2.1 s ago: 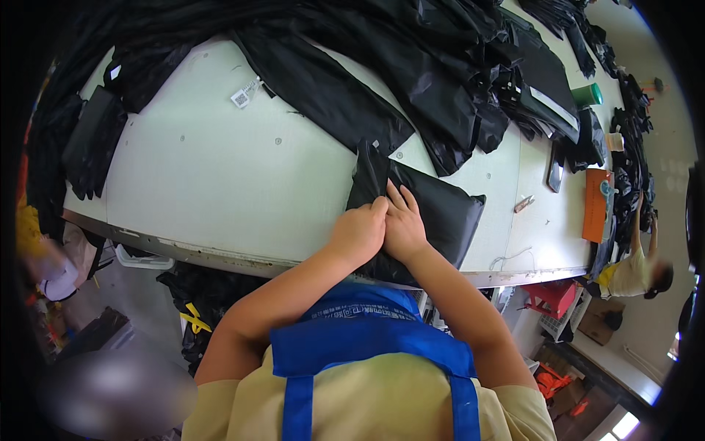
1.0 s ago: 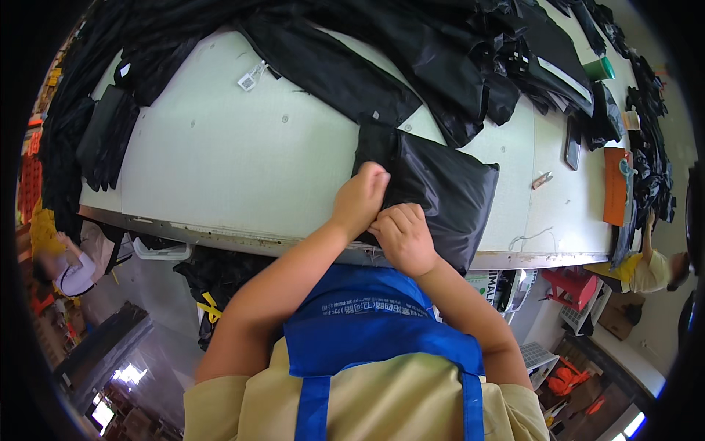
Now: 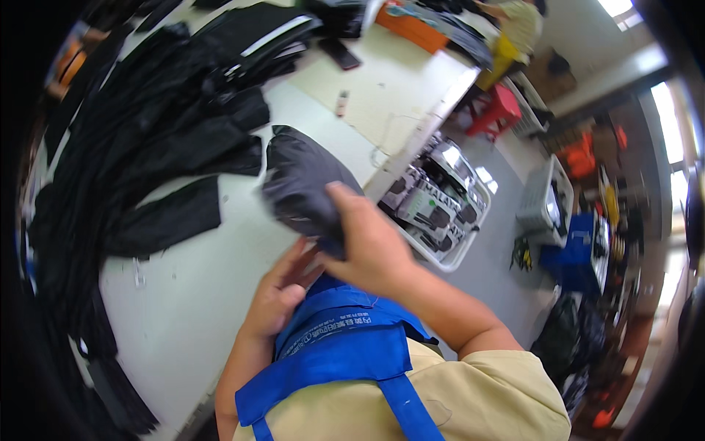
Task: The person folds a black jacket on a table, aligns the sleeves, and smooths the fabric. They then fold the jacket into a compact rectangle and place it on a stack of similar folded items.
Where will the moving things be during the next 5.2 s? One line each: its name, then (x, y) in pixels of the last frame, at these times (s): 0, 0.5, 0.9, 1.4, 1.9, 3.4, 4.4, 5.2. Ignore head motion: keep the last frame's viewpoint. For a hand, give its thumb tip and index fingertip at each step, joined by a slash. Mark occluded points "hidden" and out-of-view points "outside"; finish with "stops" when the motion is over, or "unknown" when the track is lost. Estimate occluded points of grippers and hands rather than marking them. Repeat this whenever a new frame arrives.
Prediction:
black packaged garment with printed label: (308, 187) (473, 208) (448, 213) (446, 234) stops
black rain jacket: hidden hidden hidden hidden hidden (335, 386) (318, 397) outside
left hand: (300, 292)/(305, 235) (387, 271)/(386, 244) (540, 312)/(585, 239) outside (269, 307)/(288, 257) (340, 378)/(330, 393) (316, 390)/(318, 408) outside
right hand: (321, 259)/(337, 186) (503, 222)/(502, 215) (442, 196)/(445, 190) (374, 131)/(388, 115) (386, 111)/(390, 96) (341, 289)/(337, 284) (320, 377)/(315, 377) outside

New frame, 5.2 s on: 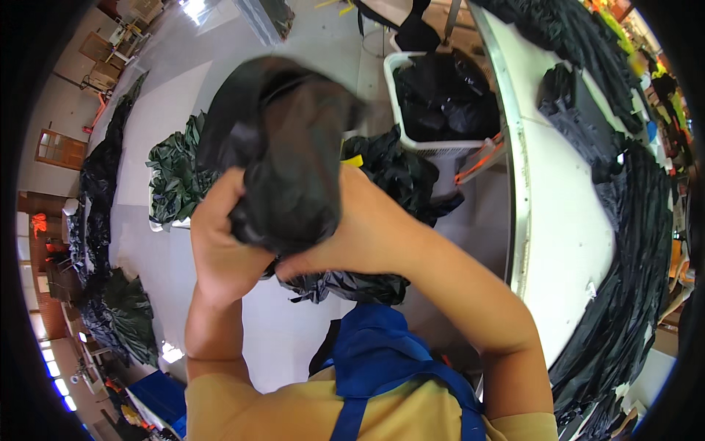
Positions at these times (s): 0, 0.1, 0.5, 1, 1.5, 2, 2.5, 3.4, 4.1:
black rain jacket: (284, 154) (277, 119) (603, 234) hidden (628, 376) (615, 358) (620, 365) (628, 310) (629, 301)
left hand: (279, 220)/(270, 183) (265, 189)/(219, 113) (422, 372)/(437, 337) unknown
right hand: (293, 275)/(275, 178) (266, 215)/(264, 136) unknown

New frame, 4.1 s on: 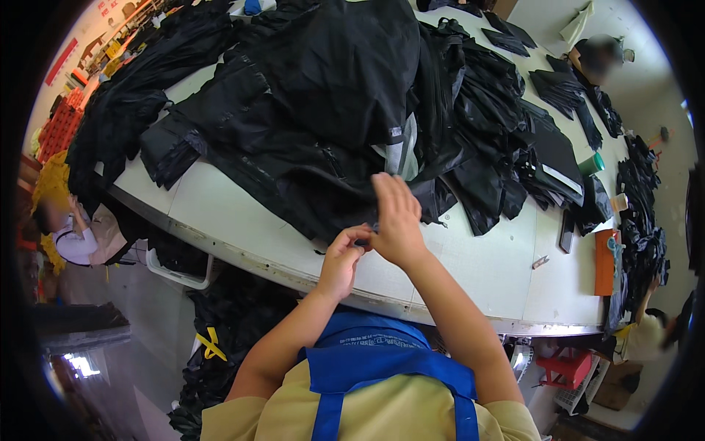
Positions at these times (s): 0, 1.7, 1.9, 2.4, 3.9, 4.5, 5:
black rain jacket: (325, 121) (341, 143) (351, 145) (352, 157) (353, 177) (354, 178) (365, 167)
left hand: (363, 249)/(365, 223) (388, 275)/(386, 265) (400, 287)/(398, 271) (368, 310)/(355, 303) (341, 280)/(339, 279) (358, 291)/(357, 281) (428, 262)/(420, 248)
right hand: (373, 228)/(376, 179) (416, 282)/(401, 264) (428, 304)/(428, 262) (489, 259)/(483, 253) (414, 315)/(407, 287) (380, 226)/(385, 218) (409, 324)/(411, 314)

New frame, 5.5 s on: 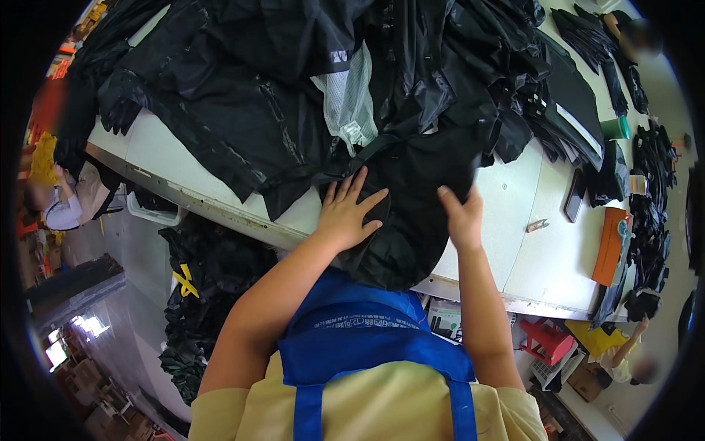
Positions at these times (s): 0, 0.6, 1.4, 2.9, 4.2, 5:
black rain jacket: (308, 77) (307, 76) (305, 75) (300, 73) (289, 60) (282, 88)
left hand: (376, 221)/(384, 190) (382, 235)/(389, 203) (376, 239)/(375, 228) (358, 205)/(355, 187) (309, 167)/(310, 160) (371, 186)/(368, 163)
right hand: (435, 193)/(435, 175) (434, 225)/(419, 199) (406, 237)/(396, 217) (376, 175)/(375, 142) (376, 147)/(369, 130) (388, 171)/(382, 155)

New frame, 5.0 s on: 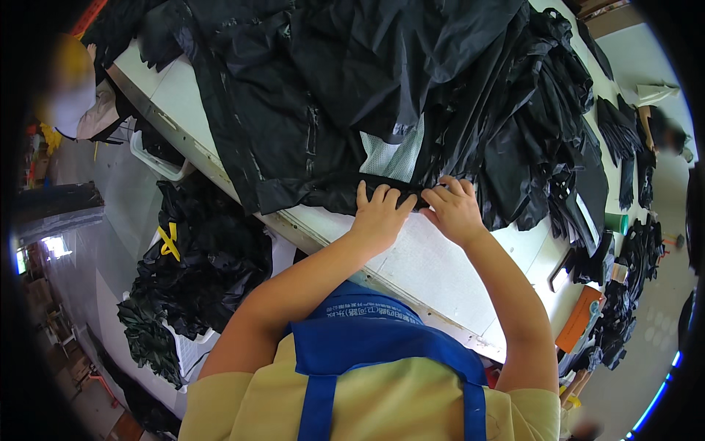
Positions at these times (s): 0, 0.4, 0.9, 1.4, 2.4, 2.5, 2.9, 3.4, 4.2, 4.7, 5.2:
black rain jacket: (352, 94) (353, 99) (356, 99) (353, 97) (381, 124) (377, 126) (361, 121) (319, 93) (242, 108) (260, 125) (256, 119)
left hand: (405, 218)/(410, 197) (405, 213)/(412, 205) (412, 219)/(410, 212) (415, 221)/(410, 219) (439, 272)/(451, 261) (418, 221)/(427, 189) (376, 207)/(375, 154) (301, 121)/(306, 95) (192, 130)/(199, 116) (202, 177)/(193, 171) (191, 163)/(192, 159)
right hand: (426, 210)/(426, 195) (438, 209)/(432, 188) (429, 213)/(434, 192) (424, 225)/(425, 216) (514, 99)/(522, 87) (524, 84)/(527, 83) (577, 73)/(568, 69) (357, 118)/(359, 104) (250, 161)/(215, 106) (205, 135)/(205, 128) (216, 130)/(217, 126)

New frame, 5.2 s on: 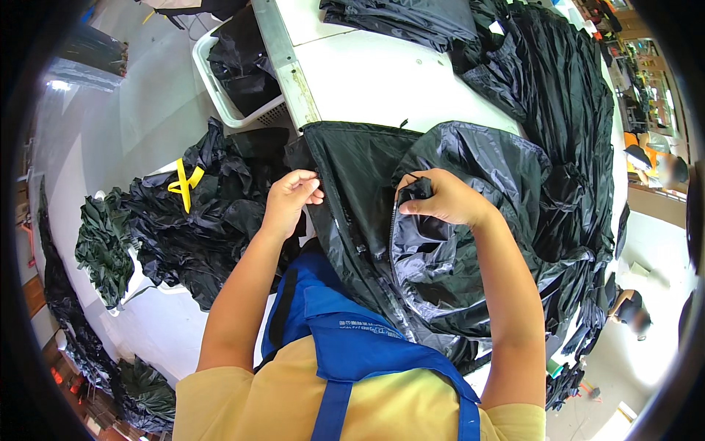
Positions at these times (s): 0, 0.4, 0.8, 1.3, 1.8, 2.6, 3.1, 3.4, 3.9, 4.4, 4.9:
black rain jacket: (446, 237) (459, 246) (483, 263) (514, 269) (469, 248) (440, 239) (445, 235) (495, 256) (549, 362) (508, 282) (442, 308)
left hand: (317, 184)/(317, 176) (364, 176)/(367, 174) (408, 207)/(418, 203) (415, 246)/(426, 235) (361, 200)/(361, 182) (288, 193)/(291, 167) (306, 165)/(311, 145) (426, 180)/(451, 145) (611, 340)/(632, 315) unknown
right hand: (403, 212)/(403, 204) (412, 199)/(412, 184) (429, 219)/(446, 197) (451, 219)/(472, 205) (480, 263)/(509, 240) (529, 200)/(529, 202) (554, 196)/(563, 198) (397, 313)/(392, 292) (514, 339)/(501, 339) (480, 401)/(477, 403) (422, 382)/(428, 374)

